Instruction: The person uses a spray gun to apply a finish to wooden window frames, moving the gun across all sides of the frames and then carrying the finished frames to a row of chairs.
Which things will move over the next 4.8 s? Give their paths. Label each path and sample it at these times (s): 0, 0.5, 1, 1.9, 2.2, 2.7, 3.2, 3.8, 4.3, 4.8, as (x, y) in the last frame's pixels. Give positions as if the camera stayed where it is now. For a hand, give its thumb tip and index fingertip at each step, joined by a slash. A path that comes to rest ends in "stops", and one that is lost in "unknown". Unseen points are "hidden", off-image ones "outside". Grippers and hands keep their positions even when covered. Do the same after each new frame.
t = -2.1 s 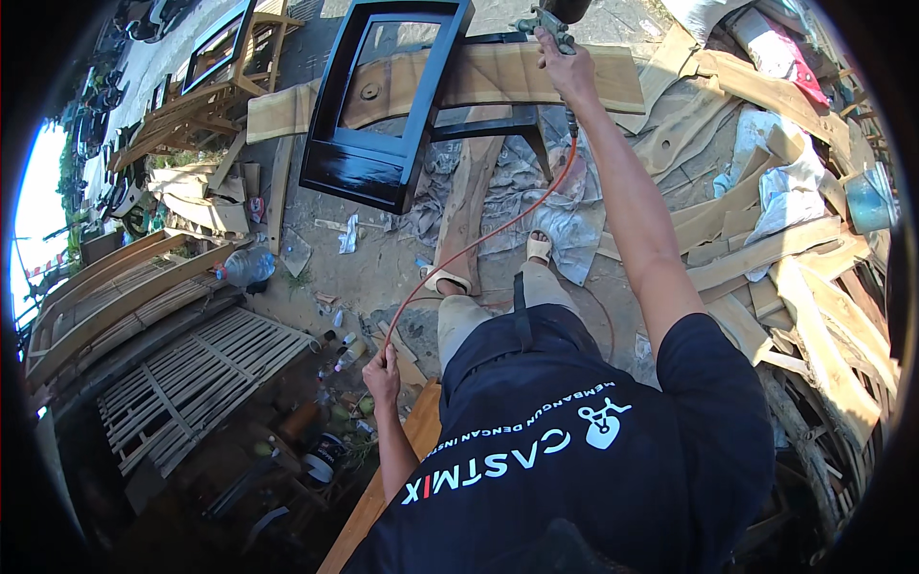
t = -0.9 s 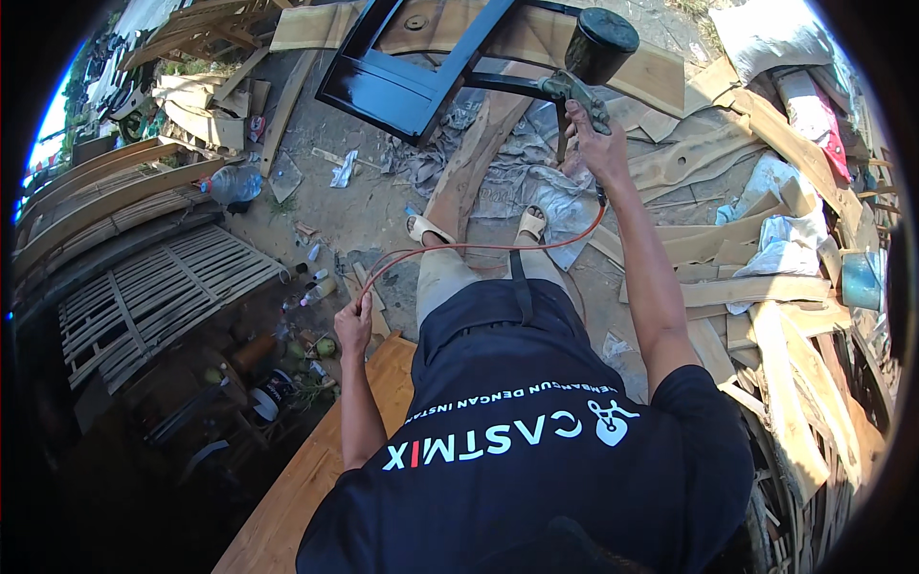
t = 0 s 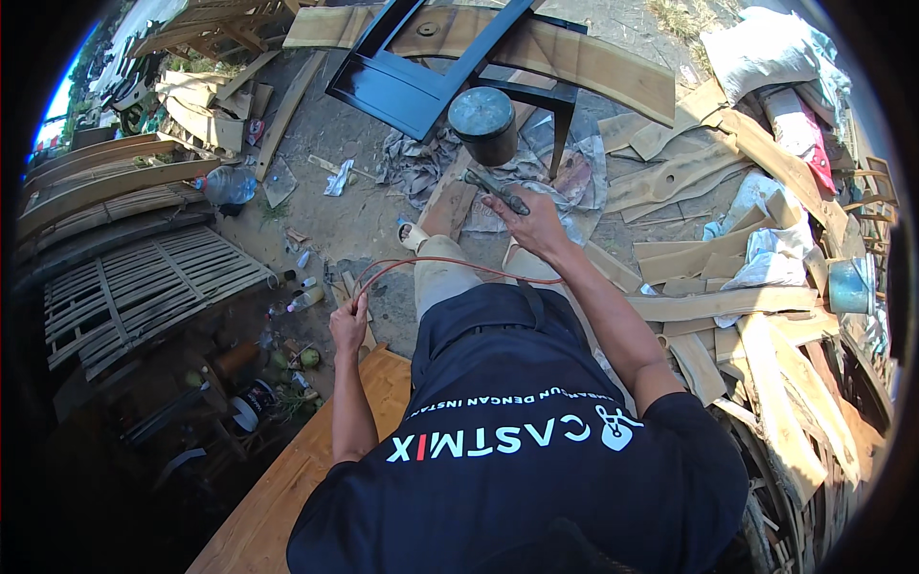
spray gun with black paint cup: (491, 161) (577, 30) outside outside outside outside outside outside (462, 10) (409, 3)
red air hose: (457, 263) (504, 229) (551, 199) (558, 159) (559, 186) (535, 166) (516, 172) (516, 174) (564, 170) (549, 157)
left hand: (364, 295)/(361, 305) (386, 277)/(380, 292) (420, 246)/(409, 262) (466, 250)/(462, 273) (444, 244)/(436, 263) (432, 250)/(425, 269) (427, 259)/(423, 277) (435, 260)/(431, 279) (498, 260)/(497, 286) (508, 262)/(509, 289)
right hand: (487, 201)/(496, 195) (557, 48)/(567, 71) outside/(596, 11) outside outside/(578, 4) outside outside/(468, 5) (421, 14)/(438, 22) (485, 20)/(501, 32) (424, 12)/(445, 23)

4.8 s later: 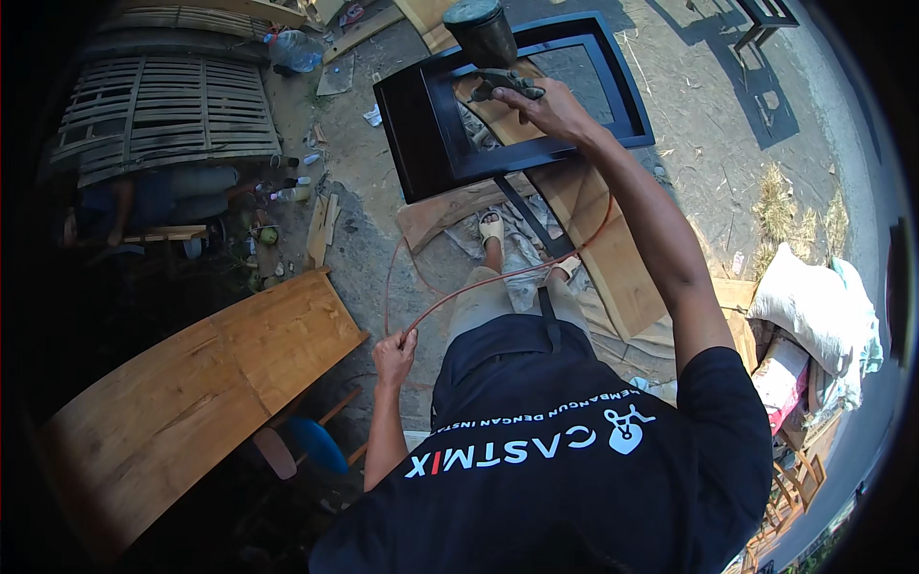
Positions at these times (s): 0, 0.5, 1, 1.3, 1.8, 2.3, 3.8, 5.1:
spray gun with black paint cup: (495, 67) (503, 51) (527, 110) (504, 97) (446, 51) (508, 109) (484, 42) (750, 248)
red air hose: (517, 273) (519, 271) (539, 287) (528, 281) (517, 266) (537, 290) (519, 281) (547, 297)
left hand: (415, 330)/(405, 345) (412, 333)/(402, 348) (428, 332)/(416, 346) (428, 334)/(415, 348) (423, 335)/(414, 348) (430, 336)/(419, 350) (428, 334)/(418, 347) (426, 300)/(416, 306)
right hand: (495, 95)/(516, 110) (502, 80)/(528, 94) (541, 140)/(562, 157) (512, 128)/(536, 143) (441, 85)/(469, 86) (515, 141)/(538, 154) (472, 70)/(493, 75) (726, 268)/(716, 250)

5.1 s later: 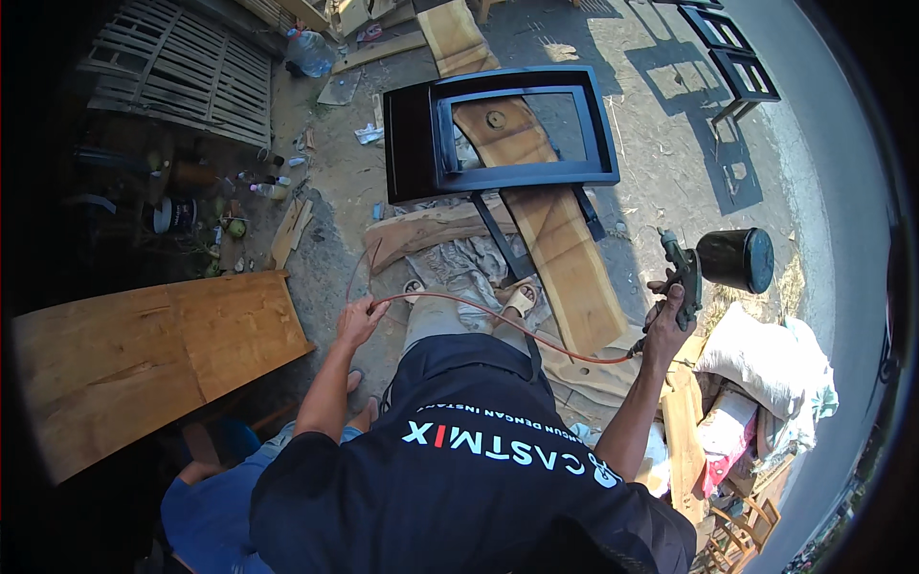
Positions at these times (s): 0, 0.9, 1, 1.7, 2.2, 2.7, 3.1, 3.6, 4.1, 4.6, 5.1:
spray gun with black paint cup: (701, 267) (376, 54) (369, 53) outside outside (468, 18) (478, 79) (493, 103) (460, 113) (580, 121) (455, 130)
red air hose: (503, 319) (321, 190) (316, 189) (344, 52) (376, 25) (406, 4) (434, 28) hidden hidden hidden hidden
left hand: (386, 304)/(374, 309) (272, 272)/(281, 283) (271, 272)/(279, 283) (273, 112)/(275, 116) (366, 9)/(367, 13) outside outside (585, 25)/(583, 23) (610, 40)/(609, 38) (597, 39)/(595, 37) (606, 45)/(604, 43)
right hand: (678, 281)/(669, 271) (350, 81)/(366, 83) (345, 79)/(362, 82) outside/(389, 4) outside (469, 4)/(471, 21) (490, 61)/(482, 77) (514, 87)/(498, 101) (485, 99)/(467, 103) (588, 98)/(571, 109) (478, 117)/(461, 119)

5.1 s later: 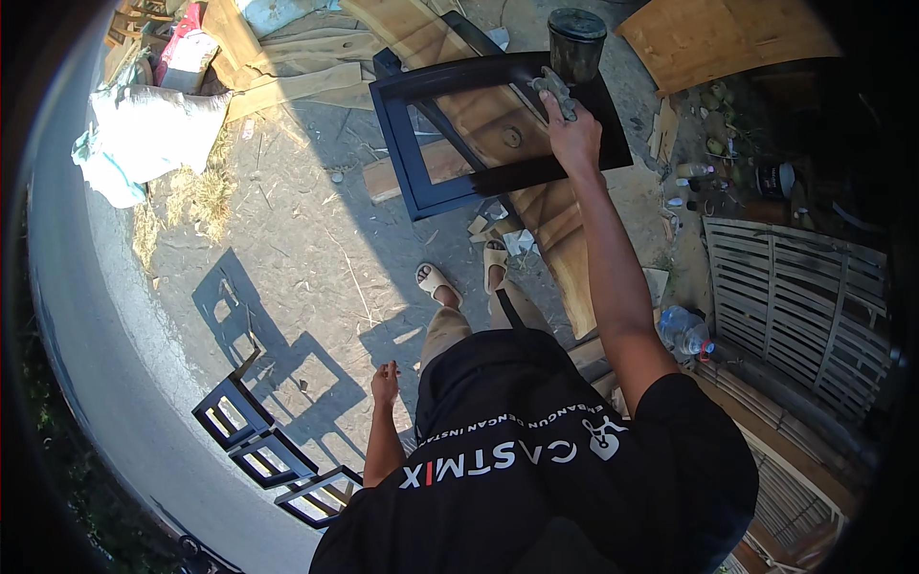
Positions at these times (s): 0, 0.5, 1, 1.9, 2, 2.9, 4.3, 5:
spray gun with black paint cup: (564, 80) (553, 77) (430, 78) (581, 55) (600, 60) (622, 123) (665, 112) (674, 205)
red air hose: hidden hidden hidden hidden hidden hidden (650, 232) (643, 306)
left hand: (392, 359)/(395, 366) (387, 351)/(390, 359) (389, 357)/(393, 364) (386, 351)/(389, 358) (385, 349)/(388, 357) (381, 335)/(384, 344) (405, 343)/(402, 351) (391, 344)/(390, 351)
right hand: (546, 96)/(559, 112) (534, 98)/(547, 109) (422, 113)/(443, 114) (561, 66)/(573, 84) (576, 71)/(593, 92) (603, 142)/(618, 155) (657, 128)/(655, 134) (657, 224)/(655, 227)

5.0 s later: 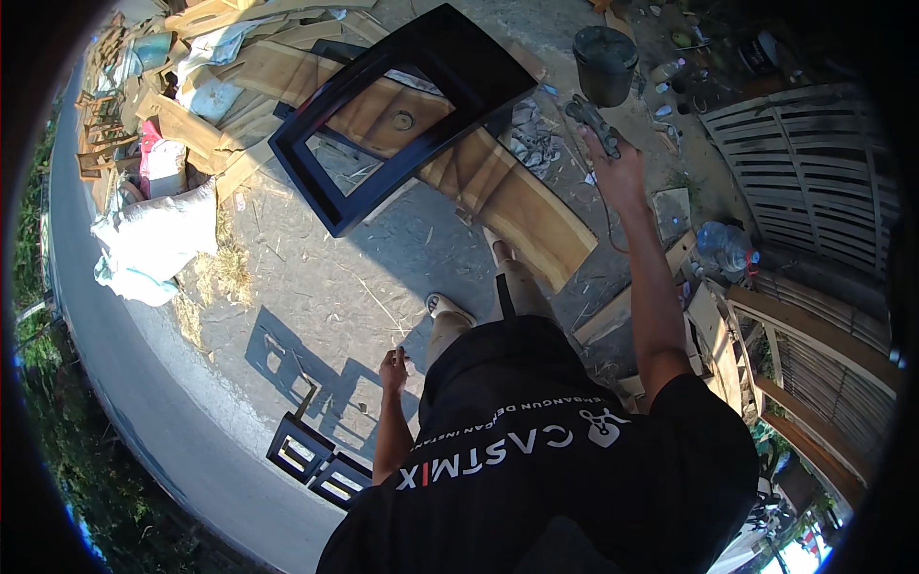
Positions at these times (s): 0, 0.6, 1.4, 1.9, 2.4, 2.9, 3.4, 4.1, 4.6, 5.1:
spray gun with black paint cup: (597, 103) (463, 227) (479, 207) (615, 132) (565, 160) (444, 234) (358, 274) (567, 158) (617, 90) (588, 78)
red air hose: (610, 234) hidden hidden (588, 273) (560, 302) hidden hidden (574, 304) (658, 223) (678, 220)
left hand: (399, 346)/(403, 353) (364, 379)/(367, 383) (374, 379)/(377, 384) (391, 355)/(394, 359) (385, 362)/(388, 367) (361, 381)/(364, 383) (366, 385)/(369, 387) (380, 363)/(382, 368) (453, 357)/(453, 365) (481, 355)/(480, 362)
right hand: (584, 134)/(591, 138) (451, 263)/(460, 247) (465, 241)/(476, 234) (591, 148)/(588, 155) (546, 186)/(543, 187) (433, 268)/(442, 262) (362, 311)/(384, 298) (550, 187)/(551, 191) (614, 116)/(606, 119) (600, 105)/(593, 111)

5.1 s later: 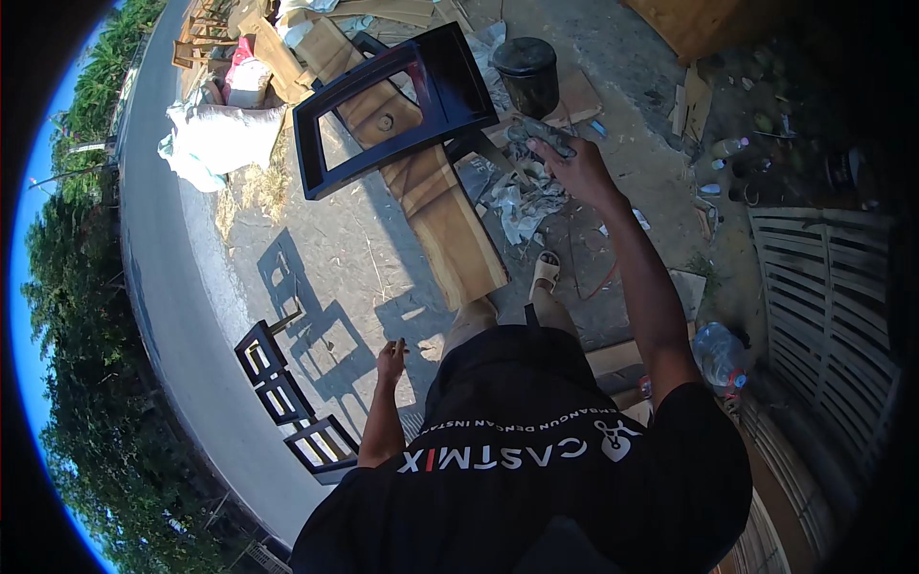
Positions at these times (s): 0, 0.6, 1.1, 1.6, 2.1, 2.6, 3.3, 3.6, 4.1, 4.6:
spray gun with black paint cup: (534, 116) (469, 13) (569, 92) (658, 41) outside outside hidden hidden outside (217, 78)
red air hose: (592, 291) (561, 187) (595, 254) (660, 227) (666, 111) (627, 50) outside outside (379, 10) (317, 36)
left hand: (402, 338)/(404, 345) (439, 363)/(445, 370) (392, 309)/(398, 313) (684, 211)/(675, 193) (604, 121)/(599, 132) (550, 37)/(547, 46) outside (516, 4)/(528, 14) (437, 18)/(454, 19) outside
right hand: (532, 146)/(538, 152) (462, 36)/(490, 43) (570, 124)/(575, 141) (651, 74)/(636, 75) outside outside unknown

